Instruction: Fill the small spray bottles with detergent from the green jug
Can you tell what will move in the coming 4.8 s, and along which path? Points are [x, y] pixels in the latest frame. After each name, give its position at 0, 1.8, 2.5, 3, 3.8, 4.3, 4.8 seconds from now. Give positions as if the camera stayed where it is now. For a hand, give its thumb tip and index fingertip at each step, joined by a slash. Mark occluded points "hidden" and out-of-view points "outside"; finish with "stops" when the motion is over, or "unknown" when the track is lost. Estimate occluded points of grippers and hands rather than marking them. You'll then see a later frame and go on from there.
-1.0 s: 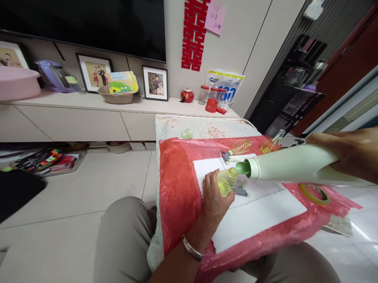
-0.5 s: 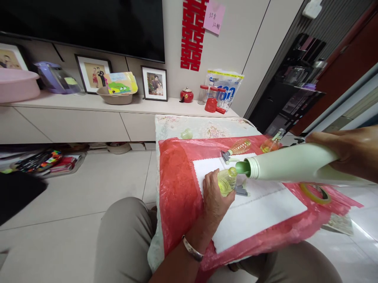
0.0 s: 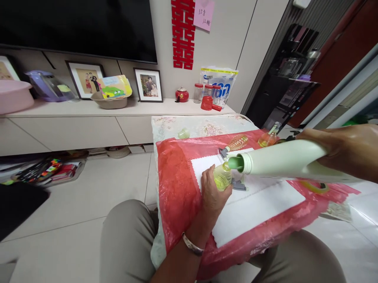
pale green detergent jug: [289, 160] [285, 145] stops
small yellow spray bottle: [223, 176] [217, 175] [216, 175] [219, 178] [229, 185] stops
grey and green trigger spray head: [239, 185] [239, 185] [245, 173] [248, 170] [257, 163] [252, 164] [248, 166]
left hand: [226, 185]/[214, 165] [226, 184]/[208, 165] [224, 184]/[208, 165] [225, 188]/[212, 165] [236, 196]/[223, 169] stops
right hand: [312, 171]/[301, 145] [287, 167]/[292, 157] [249, 177]/[239, 160] unknown

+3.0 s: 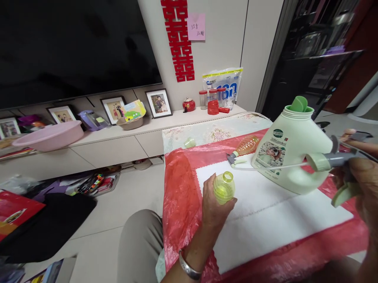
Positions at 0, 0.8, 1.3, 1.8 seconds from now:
small yellow spray bottle: [224, 188] [235, 197] stops
grey and green trigger spray head: [251, 180] [249, 174] [245, 175] [248, 176]
left hand: [232, 199]/[215, 174] [244, 210]/[226, 179] [244, 208]/[225, 178] [243, 211]/[227, 179]

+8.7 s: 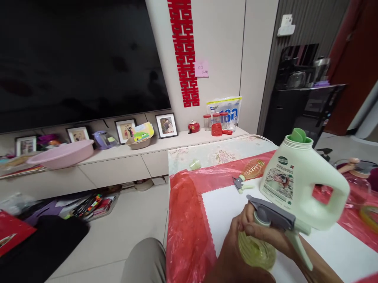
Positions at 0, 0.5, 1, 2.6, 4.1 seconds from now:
small yellow spray bottle: [257, 246] [254, 242] [247, 236] [246, 233] outside
grey and green trigger spray head: hidden hidden [269, 216] [263, 211] outside
left hand: outside/[257, 214] [274, 255]/[260, 226] [264, 242]/[248, 208] unknown

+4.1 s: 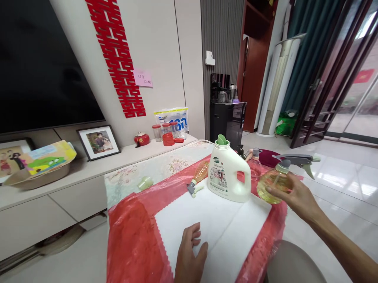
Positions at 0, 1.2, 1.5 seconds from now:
small yellow spray bottle: [273, 186] [266, 185] [264, 185]
grey and green trigger spray head: [297, 161] [279, 166] [275, 167]

